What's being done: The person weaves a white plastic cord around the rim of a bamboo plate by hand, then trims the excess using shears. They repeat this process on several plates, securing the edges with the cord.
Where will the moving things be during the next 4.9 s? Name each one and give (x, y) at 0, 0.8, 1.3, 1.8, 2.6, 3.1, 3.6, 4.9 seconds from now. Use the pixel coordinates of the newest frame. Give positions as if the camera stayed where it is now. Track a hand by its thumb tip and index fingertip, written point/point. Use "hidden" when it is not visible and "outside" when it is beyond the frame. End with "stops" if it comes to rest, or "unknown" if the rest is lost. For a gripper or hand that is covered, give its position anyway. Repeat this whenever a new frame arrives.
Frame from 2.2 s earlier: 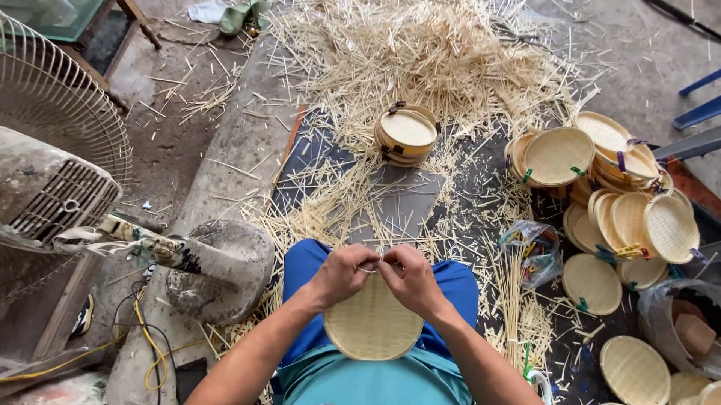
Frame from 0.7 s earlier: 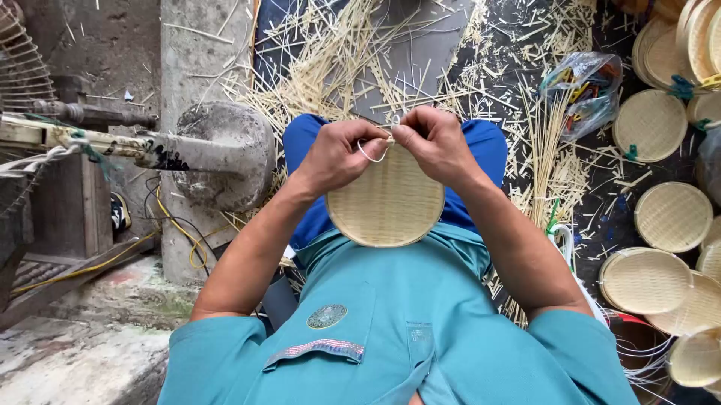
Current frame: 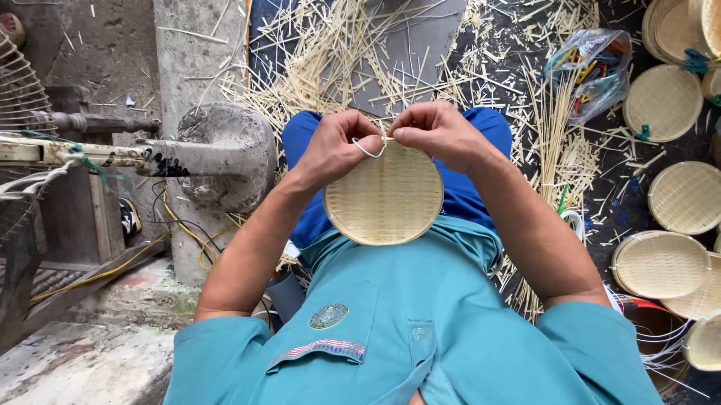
white plastic binding cord: (371, 149) (379, 153) (376, 147) (376, 150) (378, 148) (369, 149) (362, 174) (378, 157)
left hand: (380, 143)/(378, 139) (372, 152)/(383, 141) (371, 152)/(380, 143) (371, 151)/(379, 142) (374, 149)/(382, 142) (370, 147)/(379, 131) (370, 142)/(377, 128) (366, 149)/(382, 133)
right hand: (397, 137)/(391, 137) (395, 139)/(394, 140) (388, 134)/(392, 130) (389, 143)/(389, 135) (383, 122)/(386, 128) (391, 136)/(392, 131) (370, 191)/(379, 189) (391, 148)/(395, 145)

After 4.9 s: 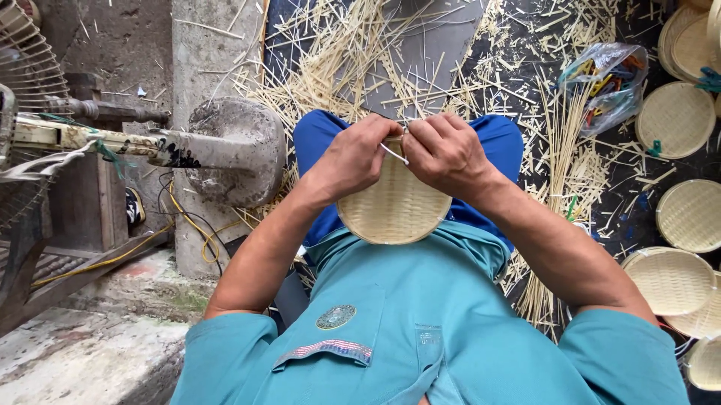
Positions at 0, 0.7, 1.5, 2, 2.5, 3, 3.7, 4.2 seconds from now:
round woven bamboo plate: (394, 191) (412, 193) (412, 178) (403, 184) (404, 205) (406, 174) (407, 171) (400, 145)
white plastic binding cord: (394, 153) (422, 121) (457, 145) (450, 149) (479, 142) (467, 154) (434, 159) (432, 152)
left hand: (382, 144)/(399, 129) (406, 162)/(410, 142) (420, 197)/(417, 178) (411, 183)/(398, 178) (434, 180)/(438, 156) (420, 192)/(415, 169) (394, 175)/(400, 164) (394, 175)/(396, 163)
right hand: (408, 145)/(412, 142) (430, 142)/(428, 149) (443, 190)/(436, 187) (443, 180)/(443, 179) (466, 161)/(460, 163) (443, 170)/(446, 165) (416, 184)/(424, 180) (440, 199)/(443, 190)

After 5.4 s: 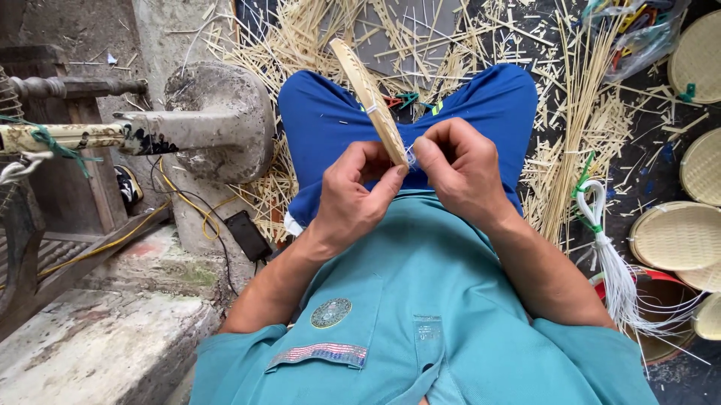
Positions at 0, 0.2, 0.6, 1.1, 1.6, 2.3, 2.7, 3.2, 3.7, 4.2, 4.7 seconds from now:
round woven bamboo plate: (368, 104) (371, 103) (364, 99) (364, 101) (386, 129) (394, 151) (399, 148) (395, 145) (407, 171) (394, 167) (415, 142)
left hand: (402, 168)/(394, 154) (403, 167)/(392, 153) (399, 166)/(389, 153) (388, 163)/(381, 149) (376, 153)/(377, 139) (390, 153)/(390, 147) (398, 148)/(397, 145) (395, 146)/(384, 132) (399, 168)/(396, 153) (361, 130)/(364, 108) (366, 125)/(374, 109)
right hand: (419, 144)/(422, 148) (420, 141)/(419, 138) (423, 152)/(422, 151) (408, 160)/(413, 137) (445, 214)/(439, 197) (411, 175)/(424, 178) (406, 184)/(408, 185) (408, 176)/(416, 177) (423, 155)/(434, 159) (505, 108)/(506, 104) (469, 106)/(456, 90)

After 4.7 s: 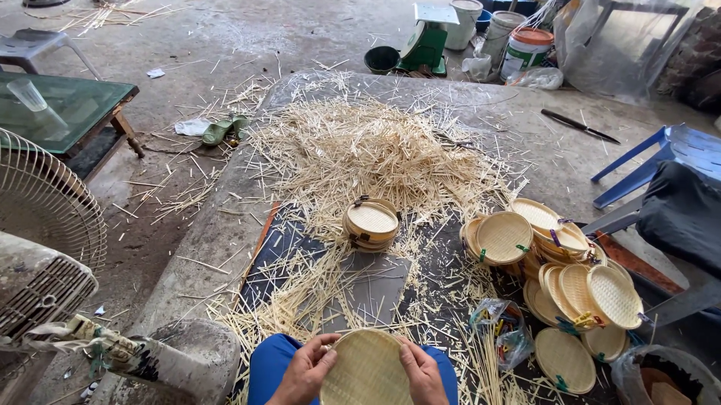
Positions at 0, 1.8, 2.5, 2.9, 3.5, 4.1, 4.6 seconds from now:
round woven bamboo plate: (367, 373) (346, 389) (358, 397) (370, 391) (391, 404) outside outside
white plastic binding cord: hidden hidden hidden hidden (415, 399) (388, 377) (406, 369)
left hand: (333, 351)/(339, 341) (343, 338)/(344, 342) (345, 360)/(353, 356) (357, 370)/(365, 353) (379, 395)/(393, 353) outside/(406, 355) outside/(418, 359)
right hand: (405, 349)/(395, 339) outside outside outside outside outside outside

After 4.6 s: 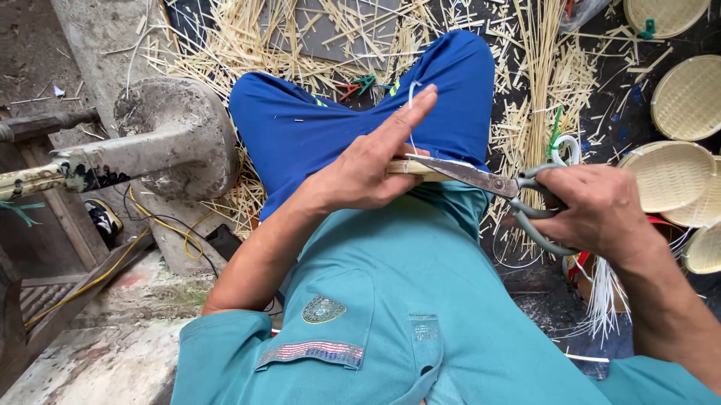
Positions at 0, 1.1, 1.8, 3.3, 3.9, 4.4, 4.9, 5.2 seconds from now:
round woven bamboo plate: (415, 169) (407, 100) (404, 95) (396, 93) (415, 123) (410, 113) (413, 107) (416, 103)
white plastic binding cord: (411, 110) (345, 114) (347, 112) hidden hidden hidden hidden hidden
large metal shears: (505, 187) (483, 175) (472, 205) hidden hidden hidden hidden hidden
left hand: (408, 175)/(428, 91) (404, 162)/(400, 154) (414, 155)/(408, 149) (367, 123)/(372, 102) (351, 114)/(361, 104) (349, 113)/(357, 103) (357, 122)/(357, 94) (378, 155)/(354, 85)
right hand: (509, 217)/(535, 184) (475, 205)/(490, 202) (493, 212)/(471, 242) (465, 101)/(472, 96) (471, 106)/(463, 94) (464, 116)/(455, 96) (466, 114)/(461, 94) (469, 113)/(463, 93)

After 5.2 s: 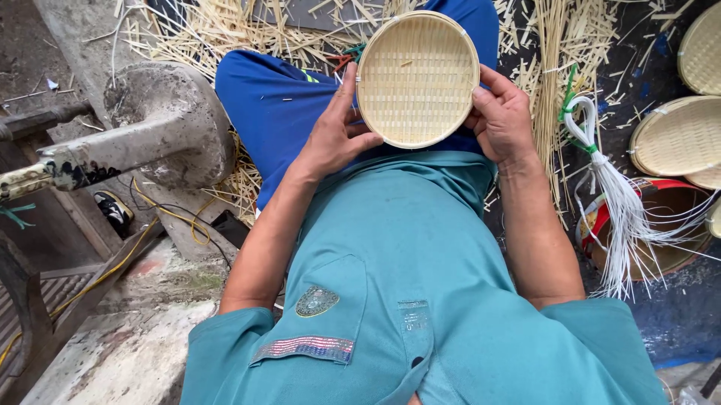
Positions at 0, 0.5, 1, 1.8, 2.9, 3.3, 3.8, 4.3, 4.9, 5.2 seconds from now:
round woven bamboo plate: (418, 80) (422, 91) (429, 91) outside outside outside hidden hidden hidden hidden
bundle of white plastic cords: (604, 169) (604, 169) (604, 169) (604, 169) (604, 169) (616, 147) outside hidden (535, 94) (533, 121)
single white plastic cord strand: hidden hidden hidden hidden hidden hidden hidden hidden (401, 114) (357, 113)
left hand: (380, 138)/(350, 64) (387, 155)/(358, 74) (394, 153)/(366, 72) (402, 153)/(403, 142) (307, 101)/(298, 80) (319, 85)/(306, 66) (345, 99)/(338, 81) (461, 105)/(471, 70) (349, 86)/(359, 90) (236, 115)/(249, 114)
right hand: (476, 86)/(469, 65) (479, 94)/(470, 74) (481, 94)/(471, 78) (462, 158)/(496, 92) (559, 103)/(562, 95) (598, 86)/(597, 85) outside (478, 79)/(481, 72) (498, 73)/(516, 41) (499, 63)/(492, 30)

